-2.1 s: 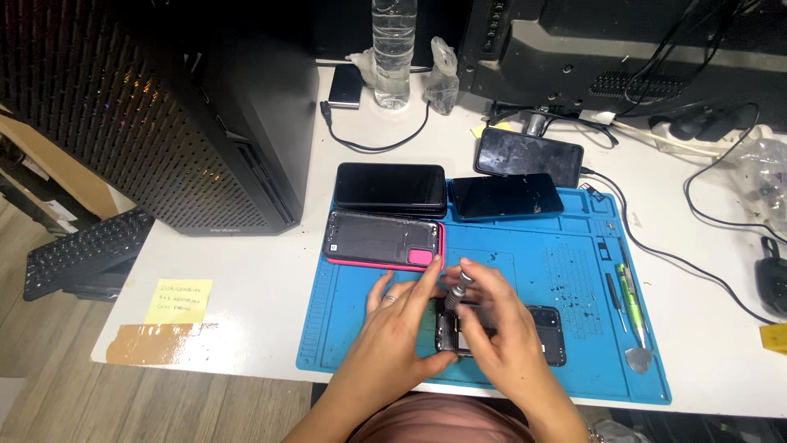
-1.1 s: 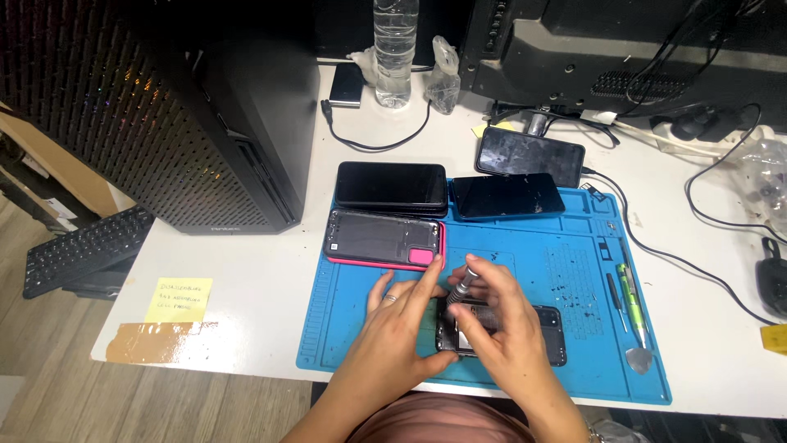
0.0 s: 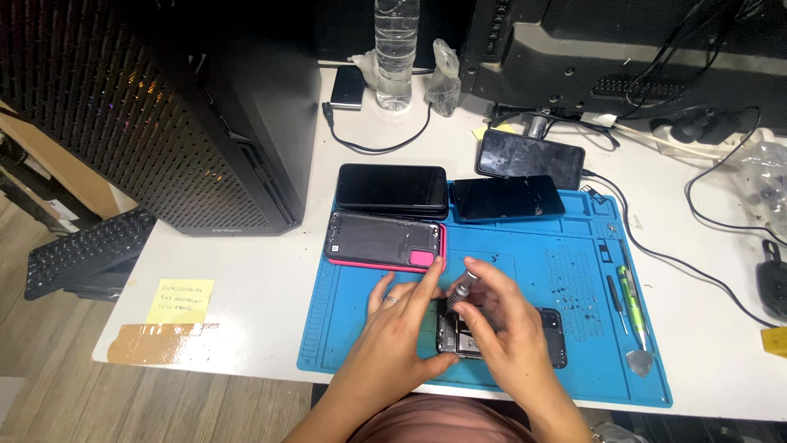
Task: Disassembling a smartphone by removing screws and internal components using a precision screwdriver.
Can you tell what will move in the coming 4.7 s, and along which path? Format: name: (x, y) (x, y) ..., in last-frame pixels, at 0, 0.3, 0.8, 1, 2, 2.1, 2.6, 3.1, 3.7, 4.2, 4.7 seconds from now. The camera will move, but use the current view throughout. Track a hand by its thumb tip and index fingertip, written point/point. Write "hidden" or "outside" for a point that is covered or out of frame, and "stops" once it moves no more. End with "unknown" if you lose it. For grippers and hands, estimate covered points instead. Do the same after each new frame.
right hand: (459, 309)/(469, 263) (452, 309)/(466, 261) (456, 309)/(467, 262) (457, 311)/(466, 263) (466, 308)/(472, 263) (462, 312)/(470, 266) (459, 318)/(467, 270) (444, 324)/(462, 273) (444, 320)/(460, 273) (450, 318)/(458, 272) (462, 314)/(463, 269)

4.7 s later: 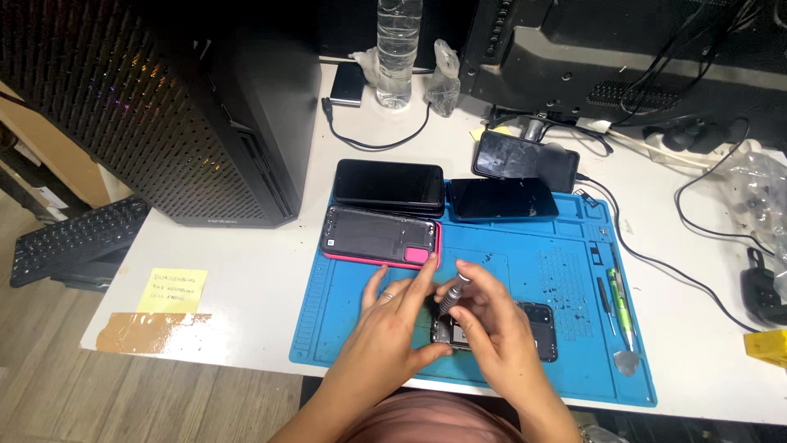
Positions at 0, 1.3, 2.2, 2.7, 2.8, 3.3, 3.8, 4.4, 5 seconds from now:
silver precision screwdriver: (451, 297) (450, 290) (452, 293) (453, 294) (451, 297) (492, 300) (511, 322) (509, 318) (509, 314)
left hand: (452, 355)/(436, 259) (450, 356)/(434, 258) (449, 355)/(434, 258) (449, 357)/(434, 257) (449, 357)/(434, 257) (442, 327)/(448, 315) (438, 319)/(439, 327) (443, 320)/(440, 324) (438, 318)/(430, 316)
right hand: (456, 310)/(458, 266) (448, 309)/(454, 260) (447, 316)/(456, 265) (442, 318)/(460, 266) (474, 311)/(459, 269) (481, 318)/(528, 276) (497, 338)/(548, 299) (493, 335)/(542, 293) (493, 331)/(540, 286)

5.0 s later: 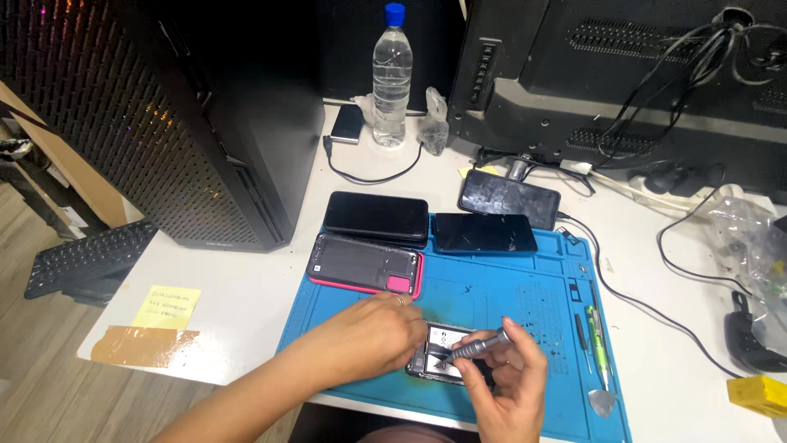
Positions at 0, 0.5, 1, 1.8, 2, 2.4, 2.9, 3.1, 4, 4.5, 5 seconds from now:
silver precision screwdriver: (476, 347) (473, 347) (475, 349) (473, 348) (474, 348) (453, 344) (436, 345) (436, 345) (424, 348) stops
left hand: (411, 348)/(404, 346) (409, 348)/(407, 341) (403, 346)/(398, 343) (390, 305)/(386, 316) (386, 308)/(392, 305) (415, 390)/(426, 330) (403, 378)/(422, 329) stops
right hand: (460, 363)/(505, 321) (460, 363)/(506, 319) (460, 369)/(506, 325) (458, 368)/(504, 325) (461, 368)/(505, 325) (444, 364)/(476, 317) (426, 366)/(456, 316) (427, 367)/(456, 317) (410, 378)/(425, 327) (431, 362)/(422, 323) (441, 358)/(427, 324)

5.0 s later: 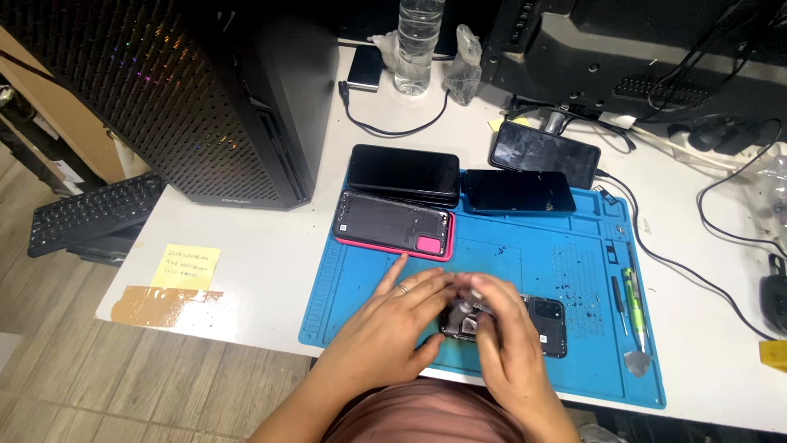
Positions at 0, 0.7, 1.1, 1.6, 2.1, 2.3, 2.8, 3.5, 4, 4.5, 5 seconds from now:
silver precision screwdriver: (466, 306) (468, 305) (466, 306) (468, 306) (480, 304) (478, 304) (506, 311) (515, 312) stops
left hand: (439, 336)/(460, 289) (439, 336)/(458, 289) (437, 338)/(461, 284) (439, 337)/(460, 287) (442, 335)/(462, 296) (438, 326)/(456, 308) (443, 322)/(449, 329) (454, 326)/(449, 332) (449, 319)/(448, 323) (445, 322)/(444, 328) (452, 326)/(445, 331)
right hand: (484, 316)/(471, 281) (482, 318)/(474, 278) (473, 321)/(471, 280) (487, 319)/(478, 284) (475, 323)/(501, 278) (470, 323)/(498, 278) (495, 328)/(537, 289) (503, 328)/(549, 291) (505, 326)/(551, 287) (499, 325)/(542, 285) (502, 325)/(544, 284)

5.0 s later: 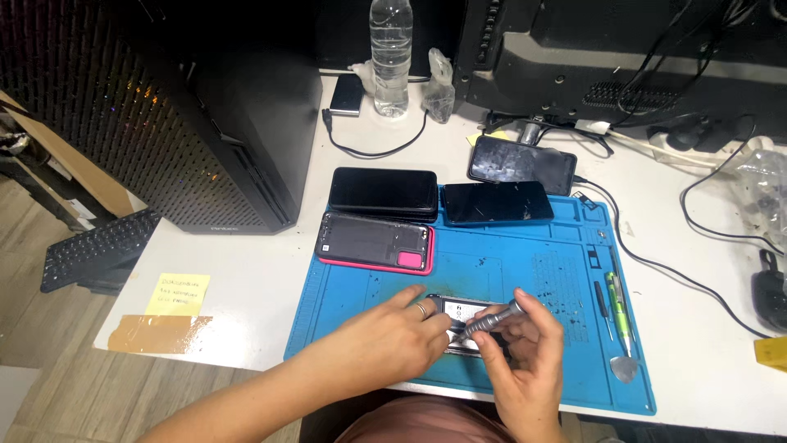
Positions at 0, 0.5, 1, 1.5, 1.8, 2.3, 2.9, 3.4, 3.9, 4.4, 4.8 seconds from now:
silver precision screwdriver: (489, 320) (488, 321) (487, 318) (488, 319) (488, 319) (486, 317) (477, 314) (454, 311) (455, 312) (456, 313) (444, 318)
left hand: (433, 341)/(427, 346) (439, 344)/(429, 347) (440, 342)/(428, 341) (439, 341)/(426, 339) (439, 341)/(426, 338) (436, 339)/(426, 338) (416, 339)/(427, 321) (430, 346)/(440, 297) stops
right hand: (479, 337)/(517, 294) (478, 337)/(515, 295) (478, 336)/(515, 292) (479, 336)/(517, 292) (477, 336)/(516, 293) (476, 334)/(514, 291) (468, 332)/(503, 287) (447, 331)/(473, 282) (448, 332)/(475, 285) (449, 333)/(476, 286) (447, 338)/(453, 293)

